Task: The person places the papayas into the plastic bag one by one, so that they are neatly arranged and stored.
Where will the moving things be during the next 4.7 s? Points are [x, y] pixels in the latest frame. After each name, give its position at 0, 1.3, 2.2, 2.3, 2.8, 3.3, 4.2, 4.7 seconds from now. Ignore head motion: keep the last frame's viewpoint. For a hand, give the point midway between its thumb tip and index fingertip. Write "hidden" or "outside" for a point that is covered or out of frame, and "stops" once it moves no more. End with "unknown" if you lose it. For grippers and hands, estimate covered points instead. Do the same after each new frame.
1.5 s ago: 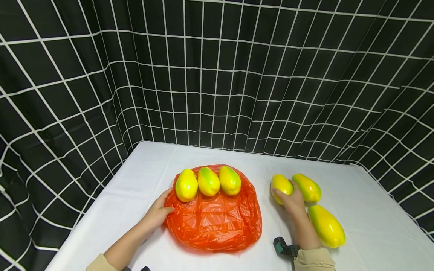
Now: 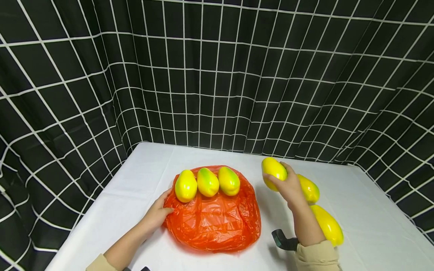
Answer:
yellow-green papaya: [274, 172] [193, 207] [187, 218] [186, 220] [188, 219] stops
right hand: [279, 168] [194, 203] [187, 212] [187, 212] [190, 210] [189, 211] [197, 205] [217, 191]

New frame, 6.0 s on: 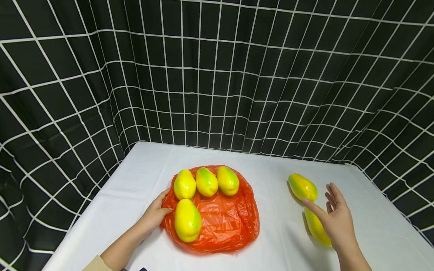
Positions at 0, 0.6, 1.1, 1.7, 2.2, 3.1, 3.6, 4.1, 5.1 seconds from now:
yellow-green papaya: [317, 226] [317, 226] [317, 226] [321, 224] [323, 224] [324, 224] [323, 219] [315, 205] [260, 187]
right hand: [324, 191] [331, 204] [327, 213] [326, 215] [328, 214] [330, 215] [331, 210] [320, 195] [267, 178]

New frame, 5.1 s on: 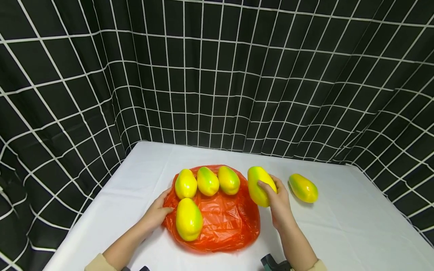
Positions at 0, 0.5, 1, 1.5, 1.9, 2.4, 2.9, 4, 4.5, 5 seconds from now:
yellow-green papaya: [261, 187] [237, 193] [223, 204] [215, 210] [214, 215] stops
right hand: [268, 178] [241, 184] [228, 194] [220, 200] [218, 203] [216, 205] [216, 206] [227, 197] [255, 180] [294, 166]

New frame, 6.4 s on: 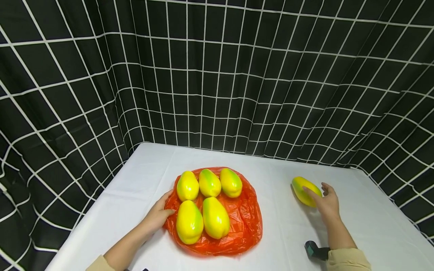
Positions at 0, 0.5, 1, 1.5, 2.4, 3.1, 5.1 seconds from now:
yellow-green papaya: [307, 191] [307, 191] [306, 190] [307, 191] [307, 191] [310, 185] [246, 208]
right hand: [320, 184] [318, 186] [315, 187] [315, 188] [316, 188] [319, 183] [253, 203]

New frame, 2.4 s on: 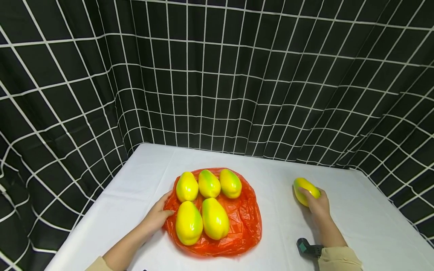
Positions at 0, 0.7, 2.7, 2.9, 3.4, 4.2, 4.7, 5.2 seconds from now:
yellow-green papaya: [307, 191] [310, 186] [246, 209] [244, 211] [242, 213] [241, 215] [240, 216] hidden
right hand: [315, 189] [319, 184] [252, 204] [251, 205] [248, 207] [246, 208] [244, 209] unknown

